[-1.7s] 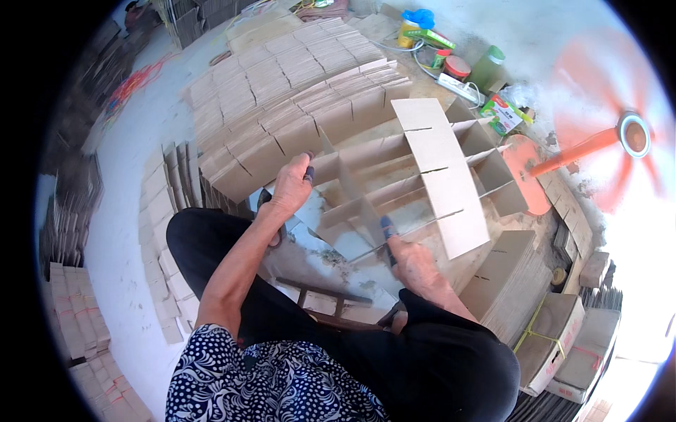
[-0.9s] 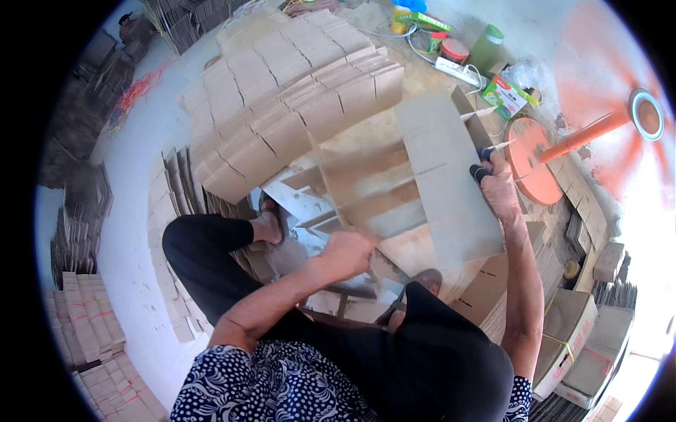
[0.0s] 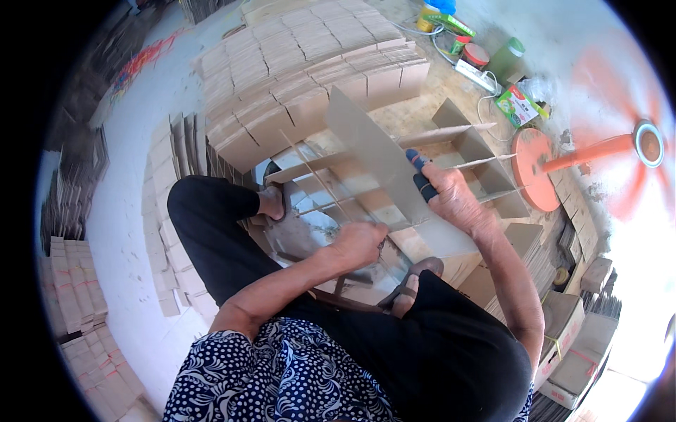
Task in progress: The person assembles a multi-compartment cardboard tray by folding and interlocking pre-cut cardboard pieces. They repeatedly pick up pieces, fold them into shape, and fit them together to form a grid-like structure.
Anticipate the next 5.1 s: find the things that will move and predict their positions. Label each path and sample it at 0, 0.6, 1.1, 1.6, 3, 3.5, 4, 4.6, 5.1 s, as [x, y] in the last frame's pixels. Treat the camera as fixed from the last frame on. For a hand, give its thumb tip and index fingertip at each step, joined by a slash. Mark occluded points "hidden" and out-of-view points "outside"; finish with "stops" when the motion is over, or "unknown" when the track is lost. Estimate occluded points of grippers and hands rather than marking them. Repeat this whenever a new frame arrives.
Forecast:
interlocked cardboard divider grid: [391, 185] [391, 184] [400, 182] [379, 187] [396, 185] [403, 183] [413, 187] [406, 183] [388, 182]
short slotted cardboard strip: [389, 169] [369, 187] stops
short slotted cardboard strip: hidden [504, 269] [517, 272] [462, 181] [412, 190] [410, 183] stops
short slotted cardboard strip: hidden hidden hidden hidden [510, 245] [498, 256] [499, 268] [509, 276] [501, 185]
left hand: [376, 244]/[376, 238] [363, 243]/[365, 236] [398, 233]/[401, 228] [389, 240]/[394, 232] [386, 238]/[392, 229] [384, 233]/[389, 227] [399, 226]/[405, 216] [441, 225]/[439, 218] [437, 224]/[438, 217]
right hand: [425, 184]/[413, 161] [433, 222]/[439, 199] [518, 297]/[527, 298] [491, 210]/[499, 185] [449, 235]/[450, 208] [492, 272]/[508, 257] [496, 289]/[506, 280] [510, 306]/[514, 306] [519, 215]/[524, 187]

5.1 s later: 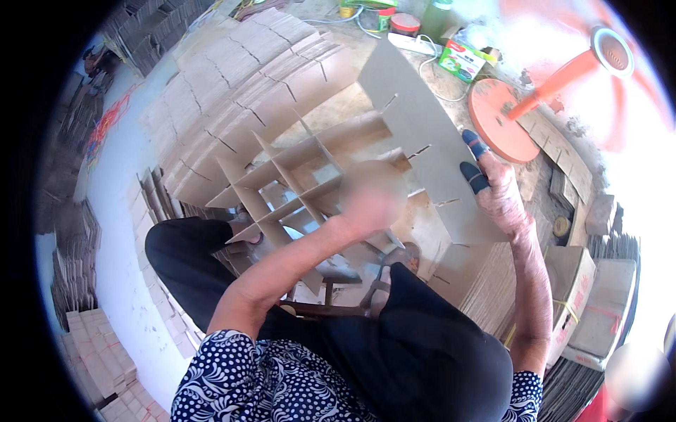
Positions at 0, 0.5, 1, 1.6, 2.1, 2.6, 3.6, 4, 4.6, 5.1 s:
interlocked cardboard divider grid: [333, 179] [330, 180] [334, 175] [373, 216] [324, 103] [120, 241] hidden hidden hidden hidden
short slotted cardboard strip: [428, 146] [404, 136] [385, 149] hidden hidden hidden hidden hidden hidden hidden
short slotted cardboard strip: hidden hidden hidden [476, 248] [484, 245] [510, 223] [391, 98] [384, 79] [399, 71] [403, 84]
long slotted cardboard strip: hidden hidden hidden hidden hidden [251, 138] [280, 115] [266, 127] [308, 145] [311, 171]
left hand: [390, 208]/[391, 200] [391, 215]/[390, 210] [392, 214]/[391, 206] [288, 250]/[298, 229] [193, 170]/[198, 148] [129, 289]/[118, 281] [281, 87]/[279, 76] [266, 85]/[266, 83] [315, 135]/[320, 130] [362, 148]/[368, 143]
right hand: [473, 173]/[468, 140] [447, 160]/[426, 128] [419, 186]/[404, 167] [353, 221]/[344, 190] [462, 288]/[481, 272] [487, 258]/[503, 238] [423, 161]/[436, 119] [414, 138]/[421, 97] [414, 128]/[416, 89] [424, 171]/[425, 119]

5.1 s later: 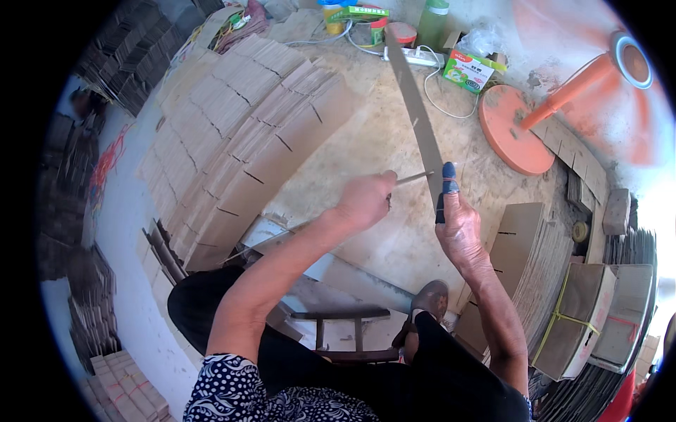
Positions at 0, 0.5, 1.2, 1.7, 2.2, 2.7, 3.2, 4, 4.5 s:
short slotted cardboard strip: [420, 121] [405, 145] [411, 142] [422, 140] [429, 168] [417, 174] [424, 173] [413, 171] [443, 142]
long slotted cardboard strip: [327, 218] [324, 235] [346, 231] [354, 228] [365, 252] [349, 258] [359, 259] [379, 275] [395, 245]
long slotted cardboard strip: [269, 169] [269, 169] [282, 149] [324, 190] [321, 210] [332, 207] [350, 225] [360, 236] [380, 221]
long slotted cardboard strip: hidden hidden hidden [274, 161] [274, 161] [282, 144] [307, 177] [323, 188] [331, 180]
left hand: [382, 197]/[387, 190] [384, 215]/[389, 208] [282, 122]/[274, 113] [350, 188]/[356, 183] [403, 189]/[402, 187] [277, 126]/[273, 107] [323, 165]/[321, 160] [366, 163]/[372, 157] [312, 285]/[326, 266]
right hand: [451, 217]/[451, 166] [443, 228]/[440, 190] [435, 190]/[431, 150] [454, 198]/[444, 152] [456, 226]/[446, 186] [430, 213]/[424, 167] [446, 219]/[444, 166] [445, 224]/[433, 176] [464, 165]/[456, 146]

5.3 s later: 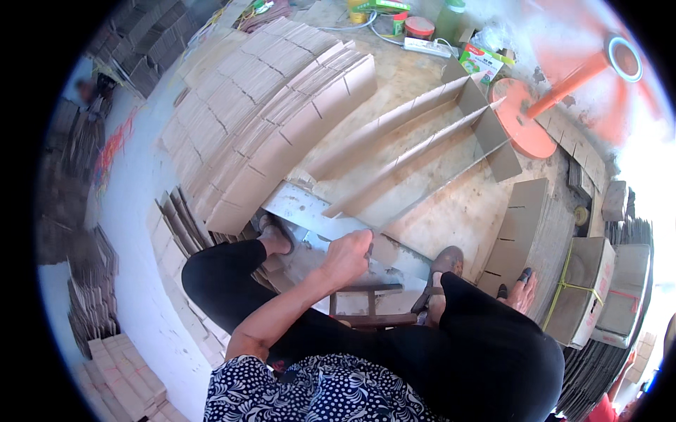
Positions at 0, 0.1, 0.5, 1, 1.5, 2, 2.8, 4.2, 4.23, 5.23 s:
long slotted cardboard strip: [428, 197] [428, 199] [420, 199] [452, 183] [445, 189] [438, 192] [438, 192] [450, 207] [450, 203] [412, 223]
long slotted cardboard strip: [407, 164] [407, 164] [407, 164] [407, 164] [407, 164] [406, 163] [379, 196] stops
long slotted cardboard strip: [386, 124] [386, 124] [386, 124] [386, 124] [386, 124] [386, 124] [387, 131] [335, 174] stops
short slotted cardboard strip: [518, 237] [524, 239] [524, 183] [386, 172] [380, 183] [378, 173] [368, 185] [385, 199] [383, 200] [315, 236]
short slotted cardboard strip: hidden hidden hidden hidden hidden [500, 242] [500, 242] [500, 242] [500, 242] [486, 191]
left hand: [360, 252]/[364, 241] [362, 250]/[365, 244] [377, 238]/[381, 232] [364, 247]/[368, 238] [366, 244]/[371, 240] [340, 209]/[342, 198] [319, 173]/[321, 166] [371, 259]/[376, 251] [371, 261]/[377, 252] [370, 250]/[371, 242]
right hand: [504, 292]/[529, 272] [510, 289]/[535, 272] [530, 250]/[526, 240] [441, 233]/[450, 184] [438, 250]/[429, 202] [428, 245]/[424, 199] [425, 263]/[416, 213] [418, 260]/[404, 222] [419, 262]/[404, 224] [517, 241]/[525, 203]

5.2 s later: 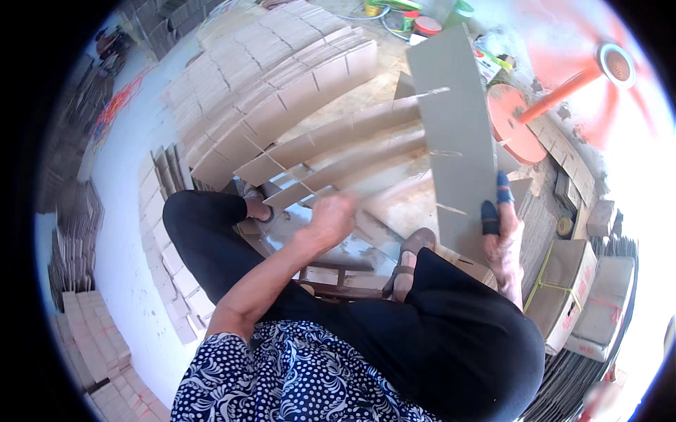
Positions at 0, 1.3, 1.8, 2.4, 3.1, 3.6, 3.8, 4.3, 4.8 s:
long slotted cardboard strip: [391, 192] [393, 203] [409, 188] [409, 188] [409, 188] [409, 188] [409, 188] [409, 188] [435, 179]
short slotted cardboard strip: [459, 148] [346, 163] [366, 158] [383, 154] stops
flattened cardboard divider grid: [182, 177] [182, 177] [182, 177] [210, 192] [220, 196] [164, 222] [167, 242] stops
left hand: [346, 213]/[348, 204] [354, 233]/[357, 225] [330, 220]/[332, 205] [237, 221]/[214, 217] [229, 226]/[226, 225] [170, 270]/[166, 263] [159, 286]/[153, 282] [356, 176]/[360, 175] [412, 193]/[414, 189]
right hand: [493, 216]/[502, 175] [402, 195]/[375, 160] [414, 177]/[402, 162] [477, 188]/[479, 164] [505, 214]/[507, 195] [493, 208]/[494, 188] [484, 211]/[486, 193] [499, 282]/[514, 270] [472, 288]/[498, 269]

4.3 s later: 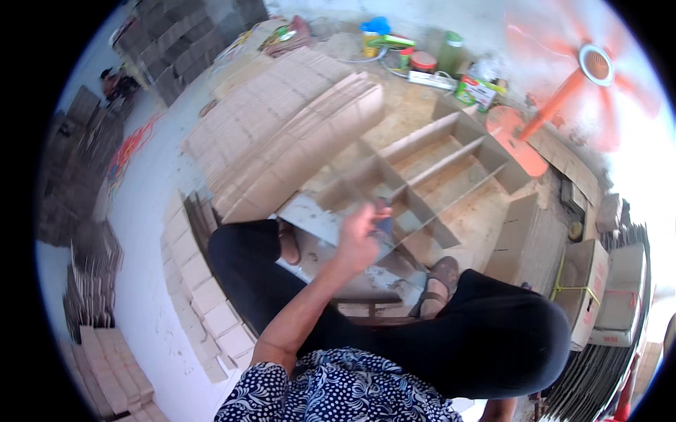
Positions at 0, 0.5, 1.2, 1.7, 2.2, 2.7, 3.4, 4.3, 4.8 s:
long slotted cardboard strip: [444, 213] [448, 211] [424, 228] [420, 228] [412, 234] [421, 233] [415, 229] [419, 231] [422, 233]
short slotted cardboard strip: [512, 241] [512, 241] [516, 242] [487, 179] [420, 175] [409, 188] [399, 190] [397, 201] [397, 201]
short slotted cardboard strip: hidden hidden hidden hidden hidden [513, 232] [513, 232] [513, 232] [564, 230]
left hand: [384, 218]/[386, 217] [430, 226]/[431, 222] [399, 243]/[401, 239] [404, 244]/[403, 240] [405, 247]/[406, 243] [405, 247]/[406, 242] [397, 244]/[397, 240] stops
right hand: [519, 293]/[531, 280] [495, 303]/[515, 282] [520, 287]/[524, 288] [516, 251]/[521, 232] [484, 229]/[463, 184] [467, 235]/[448, 198] [452, 244]/[433, 217] [505, 277]/[525, 256] [563, 267]/[583, 246]

